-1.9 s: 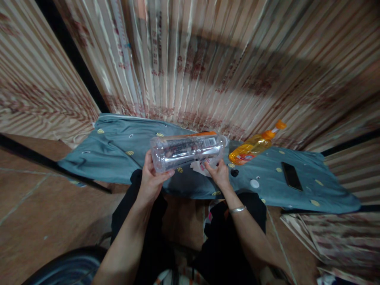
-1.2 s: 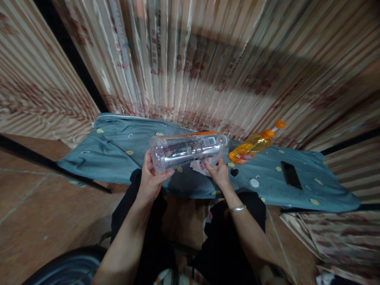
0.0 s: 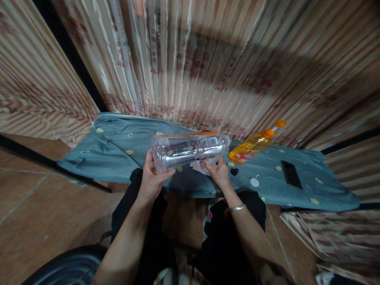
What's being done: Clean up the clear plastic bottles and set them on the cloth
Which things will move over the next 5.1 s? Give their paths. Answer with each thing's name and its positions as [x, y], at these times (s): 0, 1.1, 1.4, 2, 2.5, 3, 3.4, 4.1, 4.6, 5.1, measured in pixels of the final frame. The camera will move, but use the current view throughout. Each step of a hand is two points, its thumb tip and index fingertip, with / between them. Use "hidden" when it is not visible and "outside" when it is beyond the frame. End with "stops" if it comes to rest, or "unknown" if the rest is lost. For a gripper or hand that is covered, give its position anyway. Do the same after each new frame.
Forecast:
large clear plastic bottle with silver and orange label: [190, 150] [176, 157] [171, 150] [174, 146] [173, 144] [174, 142] [175, 143] [177, 143] [180, 144] [182, 144]
small clear plastic bottle: [215, 158] [215, 152] [213, 154] [209, 150] [209, 150] [209, 149] [209, 150] [210, 150] [209, 152] [210, 153]
left hand: [176, 169]/[162, 149] [154, 159]/[163, 157] [143, 154]/[156, 149] [149, 150]/[158, 144] [148, 148]/[155, 141] [148, 148]/[155, 141] [150, 150]/[156, 143] [154, 154]/[159, 143] [157, 156]/[160, 143] [159, 156]/[161, 143]
right hand: [205, 161]/[212, 157] [207, 159]/[214, 154] [205, 161]/[211, 155] [204, 161]/[210, 152] [205, 160]/[212, 151] [204, 161]/[211, 152] [204, 161]/[210, 153] [203, 162]/[209, 156] [202, 163]/[210, 155] [203, 167]/[216, 149]

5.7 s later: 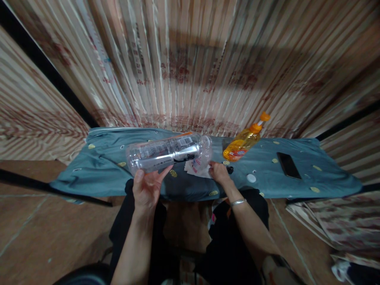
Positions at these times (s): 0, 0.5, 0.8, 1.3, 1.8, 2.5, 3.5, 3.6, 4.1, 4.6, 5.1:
right hand: [212, 169]/[208, 165] [213, 167]/[213, 153] [196, 171]/[204, 152] [195, 166]/[202, 157] stops

